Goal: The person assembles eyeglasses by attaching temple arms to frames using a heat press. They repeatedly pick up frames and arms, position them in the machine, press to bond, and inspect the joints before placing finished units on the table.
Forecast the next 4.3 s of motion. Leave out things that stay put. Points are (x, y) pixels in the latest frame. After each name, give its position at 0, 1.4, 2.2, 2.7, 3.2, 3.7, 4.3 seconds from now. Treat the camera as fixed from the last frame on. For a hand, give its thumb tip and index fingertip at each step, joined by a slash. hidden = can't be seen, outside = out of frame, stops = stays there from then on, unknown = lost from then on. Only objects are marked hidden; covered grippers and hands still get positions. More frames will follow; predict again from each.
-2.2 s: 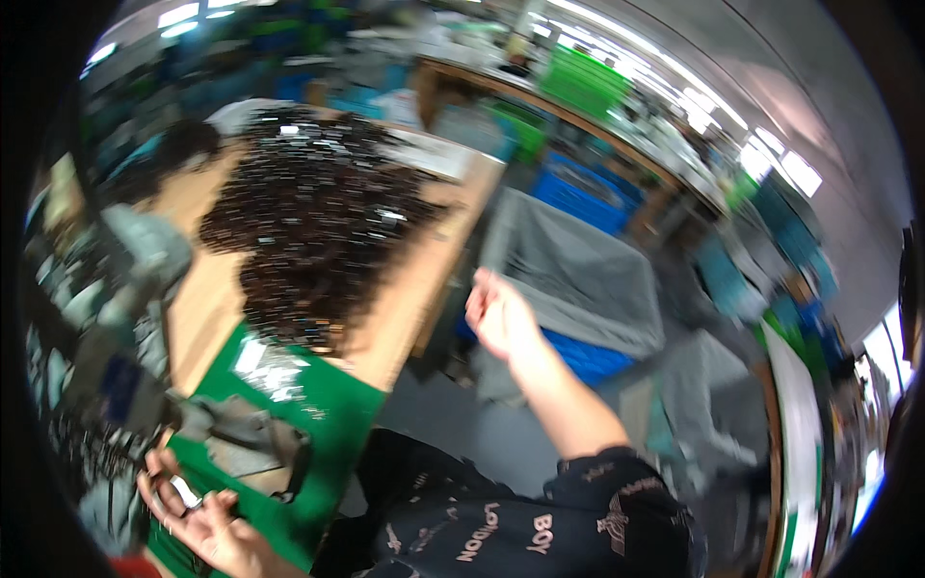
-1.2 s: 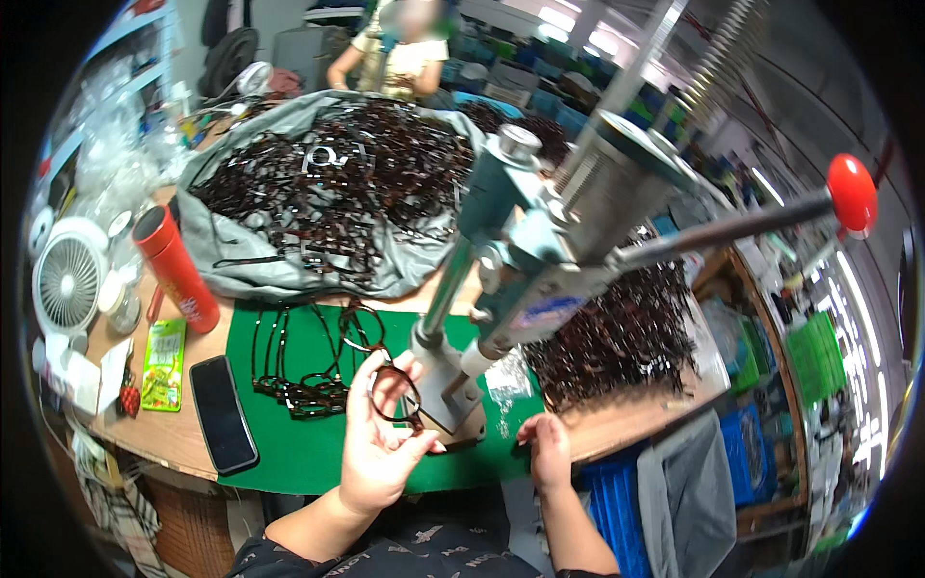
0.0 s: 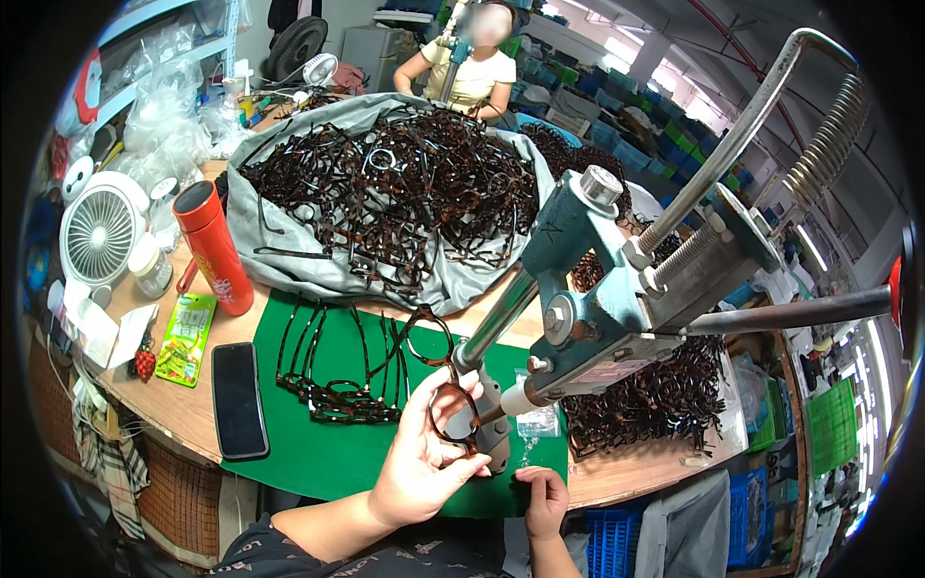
tortoiseshell eyeglass frame: (448, 376) (454, 377) (424, 396) (440, 388) (442, 368) (448, 362) (453, 365)
left hand: (483, 460)/(446, 367) (486, 461)/(449, 368) (457, 444)/(422, 359) (459, 434)/(434, 354) (479, 446)/(440, 358) (485, 446)/(450, 359) (488, 449)/(453, 362)
right hand: (535, 474)/(525, 479) (536, 474)/(526, 480) (514, 473)/(511, 478) (514, 472)/(516, 472) (521, 473)/(515, 477) stops

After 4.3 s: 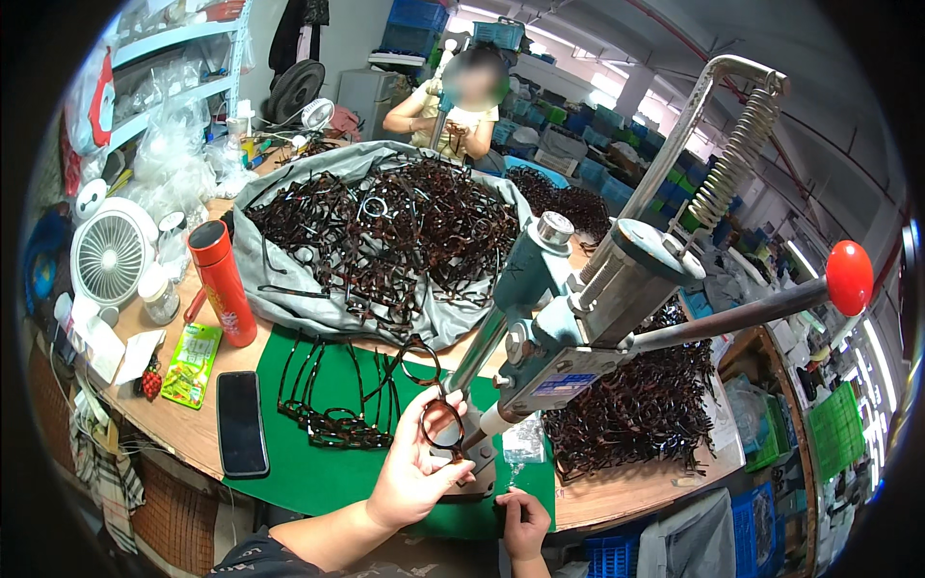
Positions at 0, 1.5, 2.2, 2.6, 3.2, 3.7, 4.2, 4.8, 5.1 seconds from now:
tortoiseshell eyeglass frame: (437, 390) (408, 411) (422, 416) (426, 418) (451, 426) (458, 432) (460, 411) (484, 360) (483, 361)
press lever with red knob: (759, 311) (759, 311) (759, 311) (759, 311) (759, 311) (759, 311) (759, 311) (759, 311) (716, 380)
left hand: (469, 465)/(436, 387) (444, 469)/(396, 391) (458, 480)/(409, 396) (461, 482)/(414, 399) (473, 503)/(446, 417) (473, 511)/(457, 425) (487, 494)/(458, 406) (523, 435)/(485, 360) (526, 435)/(489, 364)
right hand: (514, 497)/(506, 501) (522, 504)/(526, 502) (522, 504)/(526, 503) (526, 505)/(530, 503) (498, 500)/(502, 493) (477, 498)/(483, 492) (488, 481)/(490, 468) (740, 381)/(769, 314) (834, 416)/(797, 414)

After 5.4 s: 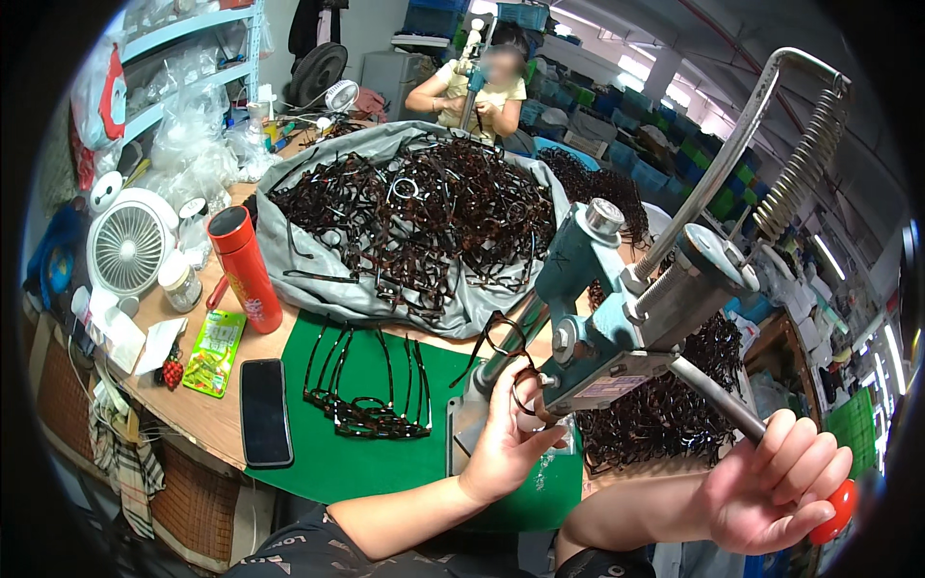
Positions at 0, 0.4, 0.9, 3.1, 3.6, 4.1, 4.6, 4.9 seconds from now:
tortoiseshell eyeglass frame: (523, 358) (521, 358) (521, 357) (521, 358) (519, 358) (507, 377) hidden hidden
press lever with red knob: (754, 426) (749, 426) (748, 428) (749, 428) (748, 429) (744, 432) (763, 462) (739, 468)
left hand: (562, 431)/(527, 357) (556, 430)/(521, 357) (558, 431)/(523, 358) (558, 431)/(524, 356) (556, 431)/(522, 357) (549, 426)/(522, 360) (544, 425)/(514, 359) (558, 418)/(544, 370)
right hand: (826, 519)/(796, 502) (824, 523)/(794, 499) (821, 528)/(793, 500) (823, 525)/(794, 501) (821, 529)/(794, 504) (821, 527)/(796, 499) (808, 513)/(795, 494) (757, 495)/(768, 479)

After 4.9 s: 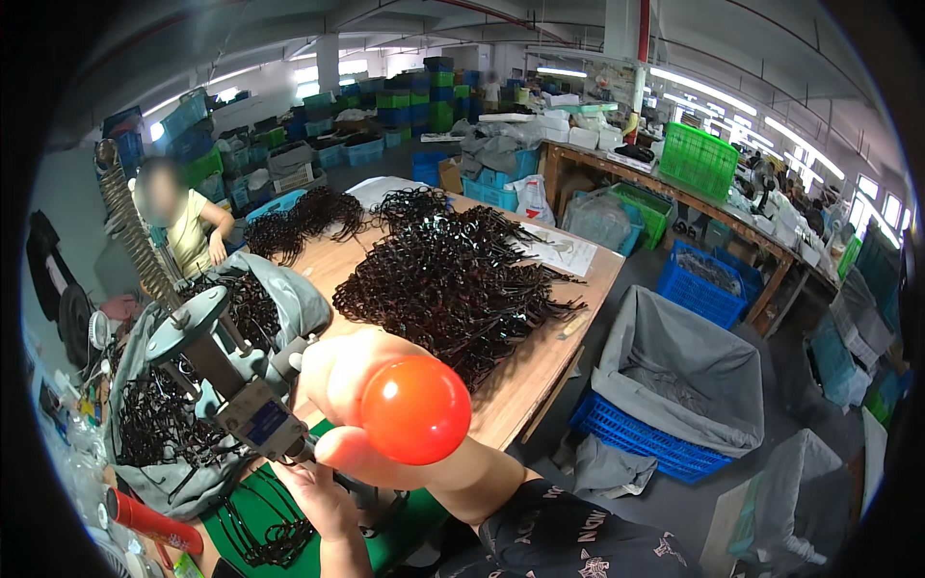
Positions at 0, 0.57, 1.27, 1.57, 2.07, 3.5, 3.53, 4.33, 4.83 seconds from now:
left hand: (323, 449)/(286, 429) (292, 457)/(284, 431) (322, 457)/(278, 431) (325, 457)/(281, 431) (325, 458)/(278, 433) (285, 458)/(308, 445) (284, 458)/(308, 446) (308, 460)/(283, 437) (326, 460)/(279, 436)
right hand: (301, 459)/(341, 421) (300, 472)/(330, 429) (315, 480)/(338, 423) (314, 461)/(374, 438) (317, 454)/(377, 432) (318, 450)/(382, 432) (318, 451)/(382, 432) (329, 475)/(347, 425) (333, 474)/(357, 427)

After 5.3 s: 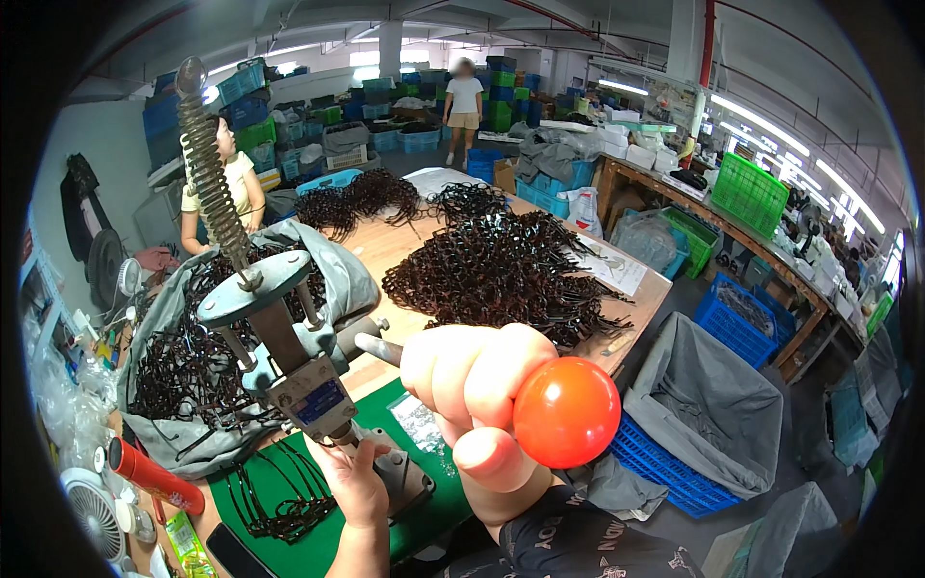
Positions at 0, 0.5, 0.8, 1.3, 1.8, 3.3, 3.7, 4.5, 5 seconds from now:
tortoiseshell eyeglass frame: hidden hidden hidden (297, 452) (288, 481) (340, 518) (353, 514) (365, 512) (371, 511)
press lever with red knob: (506, 393) (502, 395) (307, 186) (372, 182) stops
left hand: (333, 437)/(339, 423) (358, 439)/(320, 410) (337, 439)/(310, 406) (325, 472)/(274, 432) (325, 508)/(273, 460) (392, 527)/(387, 514) (403, 529)/(400, 515) (413, 529)/(415, 516) (420, 527)/(420, 515)
right hand: (441, 480)/(462, 418) (402, 473)/(432, 419) (418, 346)/(488, 164) (830, 449)/(828, 448) (542, 324)/(539, 302) (455, 464)/(452, 459) stops

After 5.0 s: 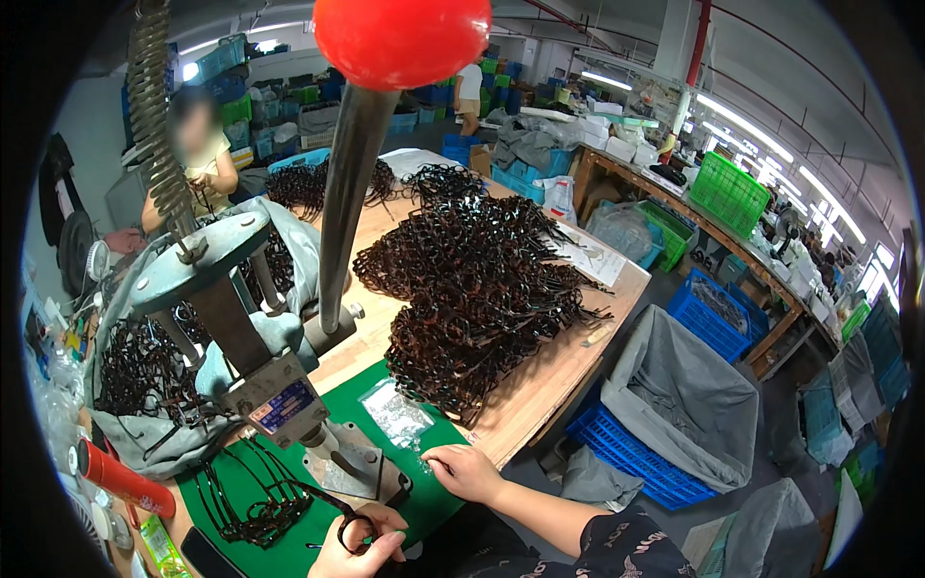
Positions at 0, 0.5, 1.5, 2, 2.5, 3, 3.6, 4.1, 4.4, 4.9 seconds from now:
tortoiseshell eyeglass frame: (350, 517) (357, 518) (362, 520) (374, 523) (380, 525) (381, 526) (379, 537) (380, 544) (380, 547) (363, 560)
left hand: (403, 534)/(402, 520) (408, 536)/(408, 521) (415, 544)/(415, 529) (423, 548)/(424, 534) (427, 548)/(428, 536) (429, 550)/(428, 539) (426, 558)/(427, 545) (424, 563)/(427, 549) (418, 561)/(423, 555) (397, 558)/(404, 552)

